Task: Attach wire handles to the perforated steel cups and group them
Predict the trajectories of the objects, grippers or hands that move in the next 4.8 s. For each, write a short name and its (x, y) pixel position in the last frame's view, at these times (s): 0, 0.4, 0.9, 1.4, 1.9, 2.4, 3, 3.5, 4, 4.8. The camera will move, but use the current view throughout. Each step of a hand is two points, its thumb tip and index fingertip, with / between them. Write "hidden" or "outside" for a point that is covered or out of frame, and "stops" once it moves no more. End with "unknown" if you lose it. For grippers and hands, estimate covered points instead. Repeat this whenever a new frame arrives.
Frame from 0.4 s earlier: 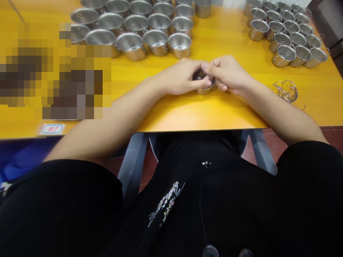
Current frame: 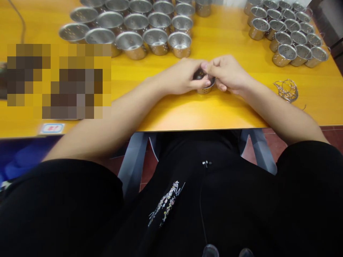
perforated steel cup with wire handle: (204, 82) (204, 82) (204, 82) (204, 82) (204, 81) (206, 77) (205, 73) (205, 70) (207, 76) (208, 77)
left hand: (212, 86)/(205, 83) (213, 85)/(204, 82) (213, 85)/(204, 82) (212, 86)/(205, 81) (212, 86)/(206, 80) (211, 93)/(213, 65) (208, 89)/(205, 67) (212, 95)/(207, 61) (209, 73)/(200, 69) (206, 72)/(203, 68)
right hand: (189, 67)/(210, 77) (190, 71)/(211, 76) (190, 65)/(210, 79) (190, 72)/(211, 76) (191, 61)/(209, 79) (198, 66)/(208, 73) (200, 80)/(206, 73) (201, 68)/(207, 66) (203, 69)/(211, 69) (205, 72)/(210, 70)

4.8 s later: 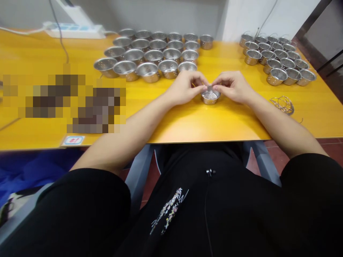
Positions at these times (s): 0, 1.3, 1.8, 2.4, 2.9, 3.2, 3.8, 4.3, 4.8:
left hand: (209, 91)/(206, 88) (212, 95)/(204, 92) (213, 94)/(205, 91) (213, 94)/(206, 92) (214, 96)/(205, 93) (213, 89)/(204, 89) (215, 94)/(205, 92) (214, 93)/(204, 90) (208, 98)/(207, 94)

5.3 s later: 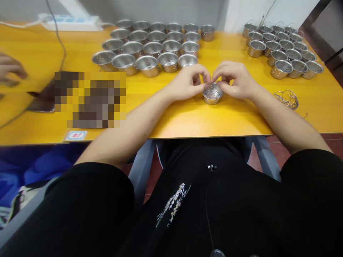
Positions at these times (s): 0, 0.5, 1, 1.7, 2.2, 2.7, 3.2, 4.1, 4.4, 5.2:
left hand: (212, 89)/(206, 85) (210, 89)/(207, 84) (205, 90)/(207, 86) (211, 84)/(206, 83) (212, 110)/(209, 99) (217, 104)/(208, 97) (218, 103)/(207, 97) (215, 97)/(206, 98) (219, 104)/(212, 100) (214, 100)/(211, 72)

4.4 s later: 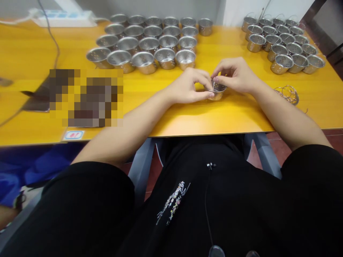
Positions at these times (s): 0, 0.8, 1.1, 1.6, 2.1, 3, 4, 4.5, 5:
left hand: (218, 101)/(211, 97) (213, 97)/(210, 68) (214, 97)/(210, 72) (215, 96)/(211, 73) (214, 100)/(214, 73) (214, 100)/(215, 75) (211, 102)/(216, 75) (211, 104)/(217, 75) (214, 105)/(220, 69)
right hand: (209, 86)/(216, 80) (210, 83)/(214, 81) (209, 81)/(215, 81) (208, 83)/(217, 81) (207, 80)/(217, 80) (208, 88)/(215, 83) (207, 94)/(221, 86) (207, 93)/(222, 85) (208, 84)/(216, 79)

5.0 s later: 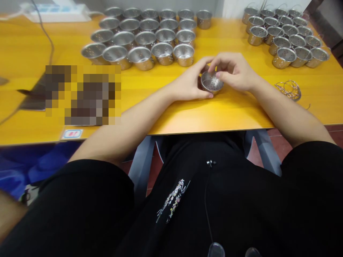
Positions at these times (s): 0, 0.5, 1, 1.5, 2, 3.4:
perforated steel cup with wire handle: (212, 82) (204, 68) (207, 68) (209, 76) (207, 78) (229, 67)
left hand: (214, 102)/(219, 64) (212, 85)/(212, 52) (211, 87)/(212, 48) (209, 95)/(212, 54) (212, 94)/(213, 57) (203, 87)/(209, 52)
right hand: (207, 80)/(216, 75) (203, 74)/(213, 71) (203, 69)/(215, 69) (205, 69)/(216, 72) (203, 75)/(212, 72) (201, 92)/(196, 89)

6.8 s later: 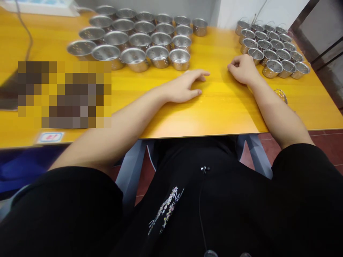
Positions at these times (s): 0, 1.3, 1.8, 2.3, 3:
left hand: (198, 96)/(208, 75) (199, 96)/(209, 78) (199, 96)/(209, 78) (200, 95)/(208, 86) (201, 98)/(203, 103)
right hand: (226, 65)/(226, 71) (213, 60)/(216, 46) (218, 52)/(218, 52) (216, 53)/(216, 52) (219, 56)/(219, 48)

